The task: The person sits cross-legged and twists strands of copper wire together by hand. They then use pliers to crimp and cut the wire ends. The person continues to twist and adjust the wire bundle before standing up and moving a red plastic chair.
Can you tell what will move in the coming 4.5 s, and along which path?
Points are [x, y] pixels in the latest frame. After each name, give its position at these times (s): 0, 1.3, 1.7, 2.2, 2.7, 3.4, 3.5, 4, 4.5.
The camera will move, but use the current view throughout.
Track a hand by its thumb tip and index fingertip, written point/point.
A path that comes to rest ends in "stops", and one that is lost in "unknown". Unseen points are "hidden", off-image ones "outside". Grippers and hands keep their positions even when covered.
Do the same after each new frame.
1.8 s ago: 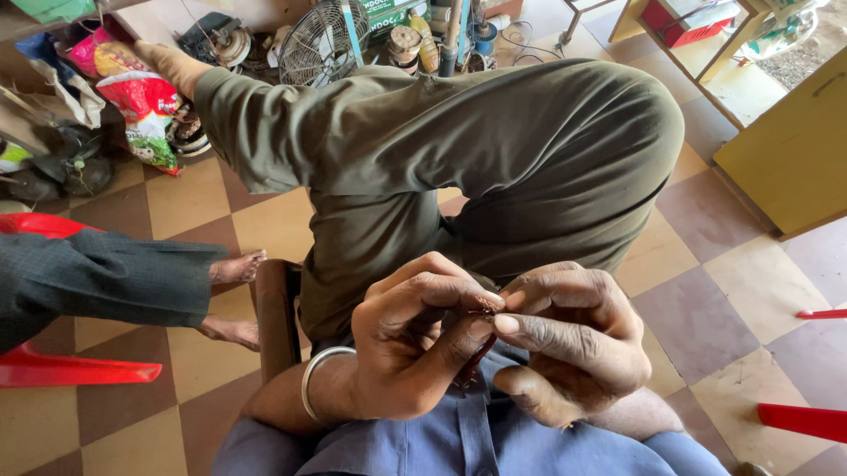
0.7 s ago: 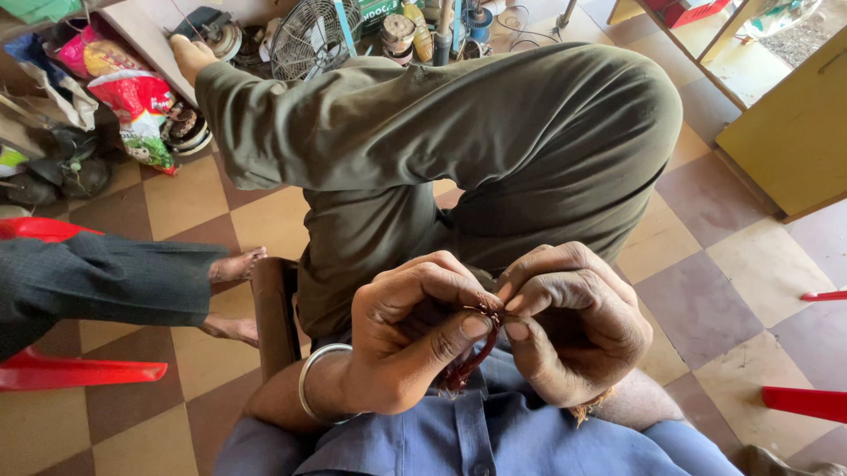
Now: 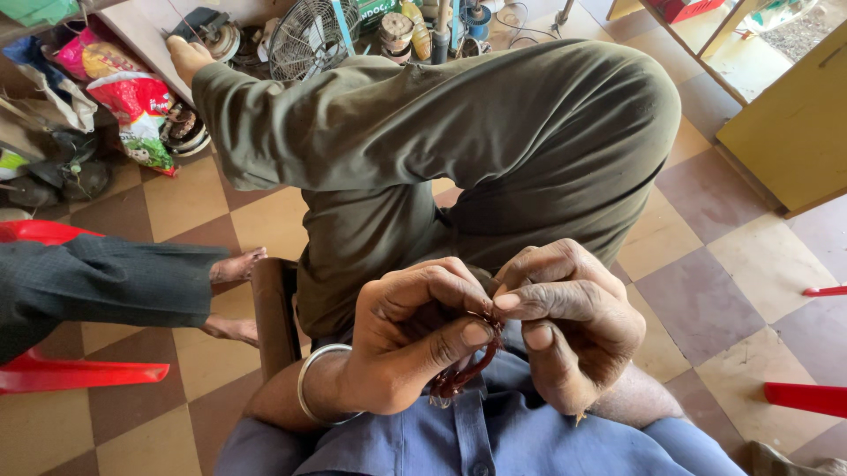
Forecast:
copper wire bundle: [482, 354] [420, 309] [450, 311] [482, 292] [526, 226] [432, 176] [442, 161] [432, 141] [444, 156]
left hand: [478, 333]/[487, 323] [421, 305]/[419, 279] [452, 294]/[462, 276] [458, 282]/[476, 266] [505, 202]/[517, 167] [438, 114]/[445, 92] [442, 93]/[450, 61] [434, 56]/[443, 20] [442, 118]/[449, 89]
right hand: [532, 321]/[511, 298] [445, 302]/[459, 286] [482, 296]/[492, 278] [497, 278]/[503, 268] [544, 188]/[548, 186] outside outside [578, 104]/outside [578, 152]/outside

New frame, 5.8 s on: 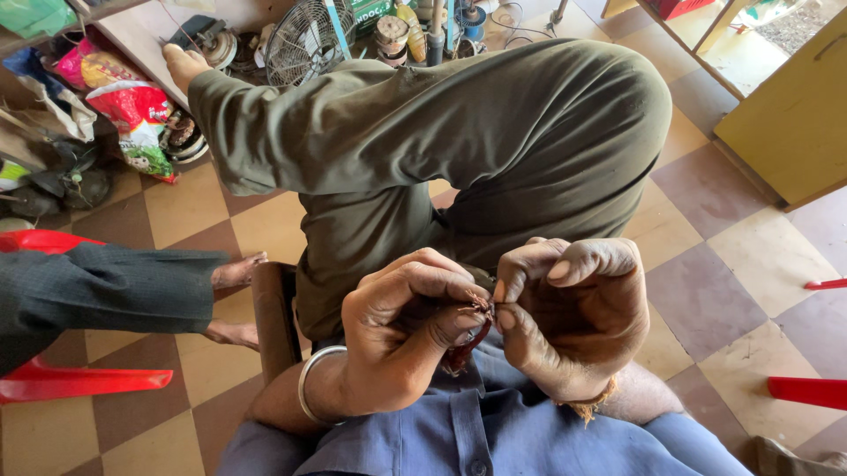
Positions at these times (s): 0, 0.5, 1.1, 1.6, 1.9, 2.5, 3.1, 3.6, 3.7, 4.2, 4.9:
copper wire bundle: [474, 336] [469, 335] [481, 334] [491, 329] [486, 340] [477, 342] [478, 347] [482, 348] [485, 349] [491, 351] [493, 360]
left hand: [474, 310]/[474, 300] [463, 306]/[462, 293] [480, 313]/[476, 303] [491, 318]/[488, 308] [486, 316]/[485, 308] [466, 312]/[479, 302] [470, 316]/[479, 307] [474, 322]/[483, 312] [479, 324]/[485, 320] [489, 335]/[491, 325] [488, 349]/[490, 339]
right hand: [504, 313]/[561, 273] [514, 305]/[556, 256] [512, 310]/[552, 252] [513, 309]/[553, 263] [532, 289]/[570, 253] [519, 303]/[578, 253] [505, 316]/[577, 266] [508, 320]/[573, 275] [507, 325]/[571, 283] [507, 341]/[571, 313] [493, 360]/[556, 352]

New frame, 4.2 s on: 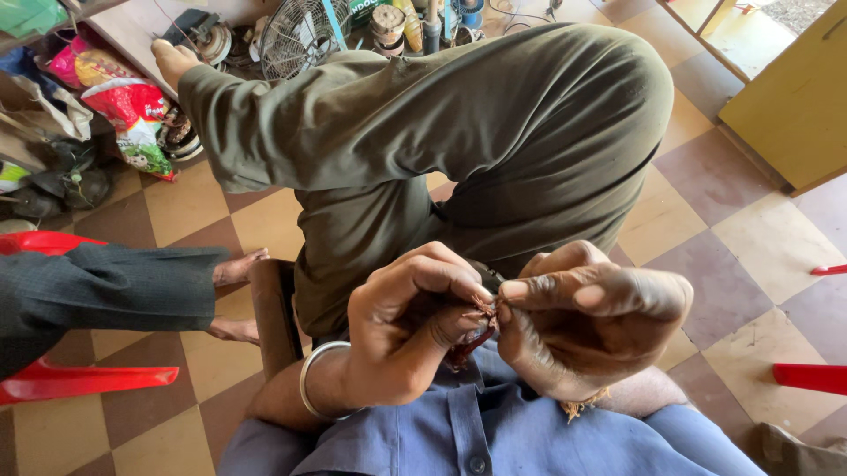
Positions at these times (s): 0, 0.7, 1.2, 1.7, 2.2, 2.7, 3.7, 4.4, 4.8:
copper wire bundle: [479, 333] [485, 345] [488, 362] [489, 370] [488, 374] [488, 374] [488, 367] [489, 349] [491, 347]
left hand: [477, 312]/[480, 298] [479, 333]/[483, 319] [481, 351]/[492, 338] [478, 348]/[482, 341] [479, 350]/[478, 339] [478, 346]/[477, 338] [477, 343]/[483, 333] [487, 336]/[493, 325] [493, 333]/[498, 325]
right hand: [503, 320]/[591, 275] [486, 346]/[569, 332] [518, 355]/[566, 316] [521, 349]/[552, 315] [513, 345]/[521, 324] [510, 338]/[520, 326] [510, 338]/[516, 326] [511, 327]/[521, 323] [515, 325]/[521, 322]

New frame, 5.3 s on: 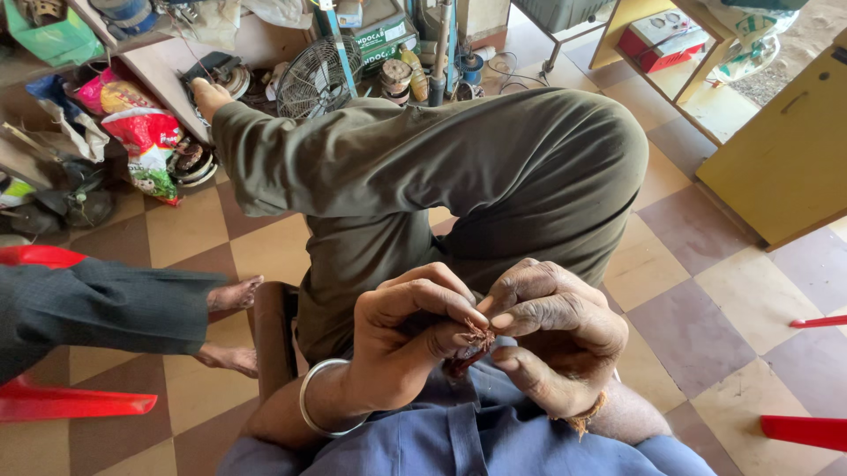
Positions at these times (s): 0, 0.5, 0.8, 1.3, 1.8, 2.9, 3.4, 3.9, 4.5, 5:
copper wire bundle: [472, 352] [473, 344] [474, 345] [490, 347] [470, 359] [496, 351] [495, 324] hidden hidden hidden
left hand: [469, 333]/[477, 321] [469, 313]/[467, 301] [472, 312]/[473, 299] [476, 323]/[481, 292] [468, 316]/[472, 310] [463, 317]/[465, 306] [461, 293]/[465, 283] [428, 286]/[432, 295] [415, 302]/[435, 291] [513, 318]/[530, 304]
right hand: [499, 357]/[499, 320] [484, 337]/[494, 298] [488, 314]/[496, 303] [494, 307]/[493, 300] [472, 315]/[471, 309] [481, 314]/[480, 305] [482, 298]/[485, 285] [468, 314]/[480, 307] [479, 333]/[474, 326] unknown

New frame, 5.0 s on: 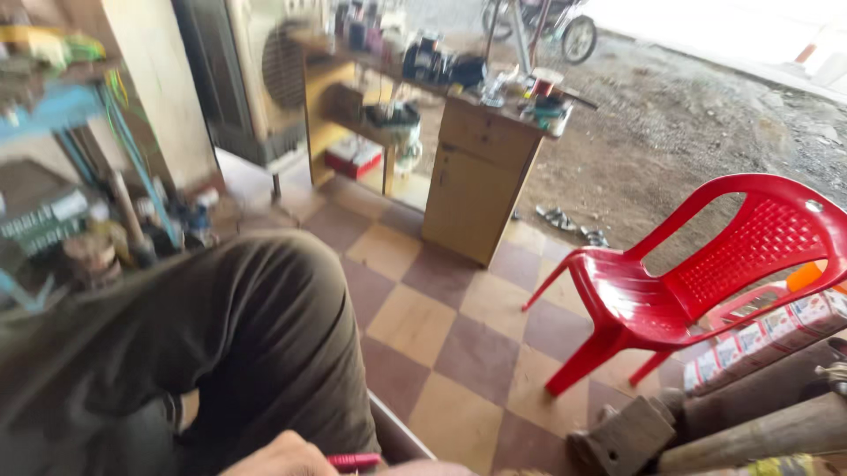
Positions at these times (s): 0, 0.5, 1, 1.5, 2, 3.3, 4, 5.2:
left hand: outside/[269, 465] outside/[215, 469] outside outside outside outside outside/[98, 472] outside

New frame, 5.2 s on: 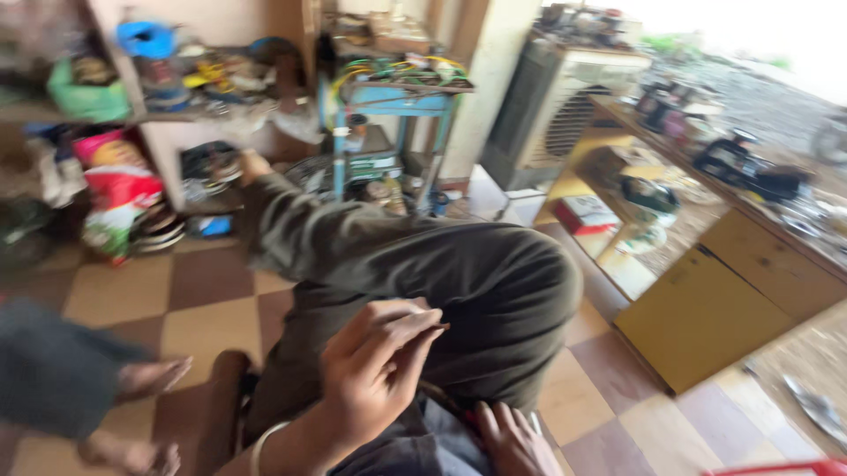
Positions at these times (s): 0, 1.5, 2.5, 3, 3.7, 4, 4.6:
copper wire bundle: [441, 327] [452, 352] [463, 376] [457, 373] [449, 376] stops
red-handled pliers: hidden [493, 360] [505, 373] [507, 375] [498, 396] [502, 411] [501, 394]
left hand: [436, 327]/[429, 314] [440, 356]/[448, 345] [447, 379]/[451, 374] [446, 383]/[450, 378] [439, 377]/[442, 374] [438, 377]/[446, 373] [441, 384]/[443, 378]
right hand: [484, 436]/[480, 403] [513, 380]/[512, 313] [525, 376]/[513, 327] [519, 378]/[508, 343] [497, 424]/[485, 415] [497, 432]/[485, 462] [504, 416]/[479, 355]

